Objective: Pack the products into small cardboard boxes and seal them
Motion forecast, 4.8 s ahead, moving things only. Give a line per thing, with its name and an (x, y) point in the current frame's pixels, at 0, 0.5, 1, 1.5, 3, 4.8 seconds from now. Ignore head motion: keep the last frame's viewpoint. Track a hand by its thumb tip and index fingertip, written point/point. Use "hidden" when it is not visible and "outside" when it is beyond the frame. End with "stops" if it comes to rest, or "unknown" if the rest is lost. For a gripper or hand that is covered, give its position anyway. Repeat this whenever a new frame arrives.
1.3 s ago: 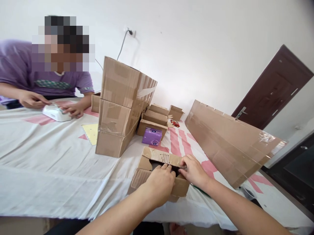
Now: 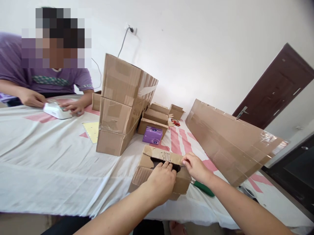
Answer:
left hand: (174, 181)/(174, 175) (176, 181)/(175, 168) (176, 181)/(176, 167) (175, 180)/(175, 166) (175, 182)/(175, 171) (159, 163)/(158, 157)
right hand: (184, 162)/(181, 164) (184, 162)/(182, 164) (184, 164)/(182, 167) (185, 163)/(181, 160) (217, 213)/(216, 210) unknown

